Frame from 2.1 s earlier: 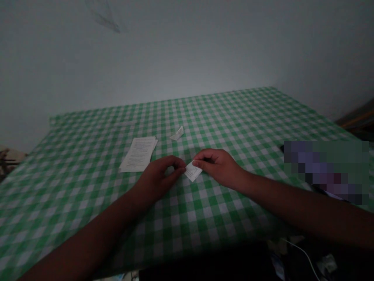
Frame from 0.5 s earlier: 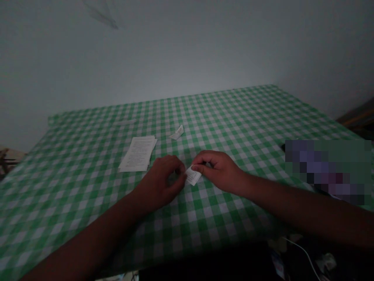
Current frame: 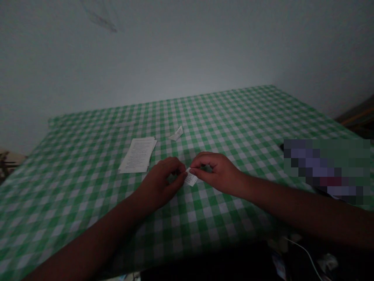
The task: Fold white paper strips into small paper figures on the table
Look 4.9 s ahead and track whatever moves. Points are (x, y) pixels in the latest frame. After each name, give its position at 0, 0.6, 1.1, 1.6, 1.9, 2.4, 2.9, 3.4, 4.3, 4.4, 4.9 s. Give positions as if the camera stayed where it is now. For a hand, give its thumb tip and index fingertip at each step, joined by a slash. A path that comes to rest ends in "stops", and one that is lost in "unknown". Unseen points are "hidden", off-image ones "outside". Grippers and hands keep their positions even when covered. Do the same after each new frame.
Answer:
small folded printed white paper: (192, 177) (191, 180) (185, 172) (187, 174) (187, 172) (185, 169) (187, 171) (189, 172) stops
left hand: (185, 172)/(183, 177) (186, 173)/(185, 177) (178, 165)/(177, 170) (181, 166)/(179, 173) (182, 166)/(180, 171) (180, 162)/(178, 168) (182, 165)/(181, 170) (184, 165)/(182, 170) (181, 170)/(180, 174) (182, 171)/(181, 174) (183, 171)/(186, 170)
right hand: (191, 171)/(191, 174) (189, 175)/(190, 178) (194, 171)/(193, 170) (193, 169)/(195, 171) (191, 169)/(200, 162) (198, 159)/(202, 155) (195, 165)/(201, 162) (195, 165)/(202, 162) (198, 168)/(195, 171) (197, 172)/(193, 173) (198, 175)/(194, 170)

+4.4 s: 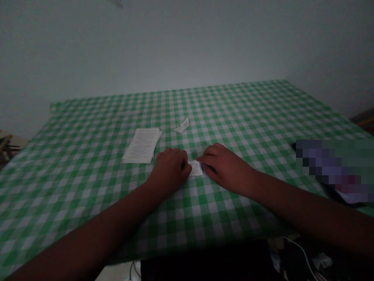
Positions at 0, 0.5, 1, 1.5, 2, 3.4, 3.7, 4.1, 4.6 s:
left hand: (187, 165)/(186, 168) (188, 165)/(191, 164) (191, 171)/(194, 172) (192, 172)/(197, 169) (193, 172)/(197, 169) (196, 175)/(196, 169) (195, 175)/(196, 169) (195, 175)/(194, 170) (194, 175)/(193, 170)
right hand: (203, 167)/(198, 168) (204, 170)/(199, 165) (200, 168)/(199, 164) (199, 166)/(200, 165) (197, 168)/(200, 163) (198, 166)/(200, 157) (198, 164)/(199, 157) (197, 168)/(199, 159) (199, 161)/(202, 158)

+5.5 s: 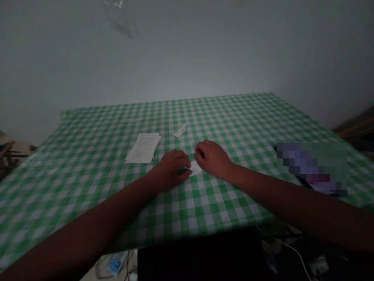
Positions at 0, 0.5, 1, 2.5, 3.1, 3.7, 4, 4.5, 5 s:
left hand: (190, 172)/(190, 169) (191, 172)/(190, 170) (191, 172)/(190, 170) (182, 165)/(187, 164) (184, 179)/(187, 172) (186, 172)/(186, 173) (186, 169)/(186, 172) (186, 167)/(184, 169) (186, 165)/(184, 169)
right hand: (198, 153)/(197, 154) (199, 155)/(197, 155) (199, 156)/(196, 155) (197, 166)/(193, 166) (199, 173)/(197, 174) (194, 169)/(195, 173) (196, 168)/(195, 170) (194, 166)/(197, 168) (194, 166)/(194, 166)

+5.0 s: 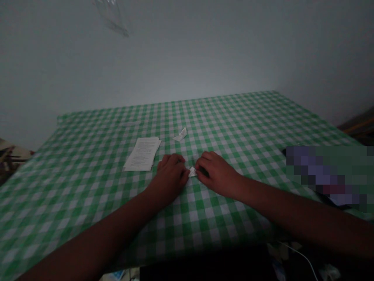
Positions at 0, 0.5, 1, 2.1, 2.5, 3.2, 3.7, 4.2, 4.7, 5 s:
left hand: (188, 171)/(186, 175) (187, 172)/(186, 173) (188, 174)/(191, 170) (190, 176)/(191, 175) (190, 175)/(193, 171) (193, 177)/(195, 176) stops
right hand: (196, 172)/(197, 172) (195, 179)/(194, 178) (201, 174)/(197, 174) (197, 179)/(195, 173) (200, 173)/(196, 175) (198, 178)/(197, 171) (196, 184)/(197, 172) (201, 179)/(196, 171) (199, 184)/(197, 171) (198, 188)/(197, 172)

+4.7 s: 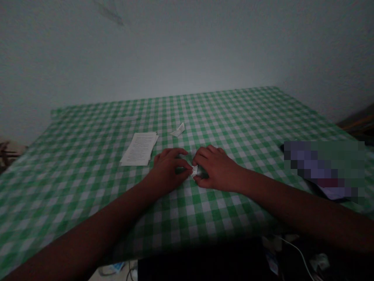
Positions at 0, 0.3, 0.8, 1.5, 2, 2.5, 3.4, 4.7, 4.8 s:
right hand: (196, 179)/(194, 166) (195, 183)/(194, 167) (197, 168)/(196, 166) (201, 166)/(197, 165) (199, 171)/(197, 168) (197, 172)/(197, 168) (194, 169)/(197, 168) (200, 165)/(201, 167) (201, 164)/(202, 166)

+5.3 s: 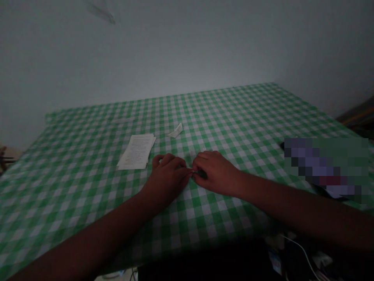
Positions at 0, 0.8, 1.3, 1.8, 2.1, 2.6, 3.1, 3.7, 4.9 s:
left hand: (189, 174)/(191, 175) (185, 174)/(190, 169) (189, 179)/(190, 169) (189, 176)/(191, 170) (189, 174)/(190, 171) (189, 174)/(190, 172) (185, 180)/(191, 175) (186, 185)/(194, 178) (185, 185)/(191, 181)
right hand: (195, 176)/(196, 174) (196, 172)/(194, 170) (195, 175)/(193, 171) (194, 172)/(194, 172) (194, 172)/(193, 172) (194, 171)/(196, 172) (195, 170)/(195, 171) (195, 168)/(195, 170) (198, 170)/(199, 169)

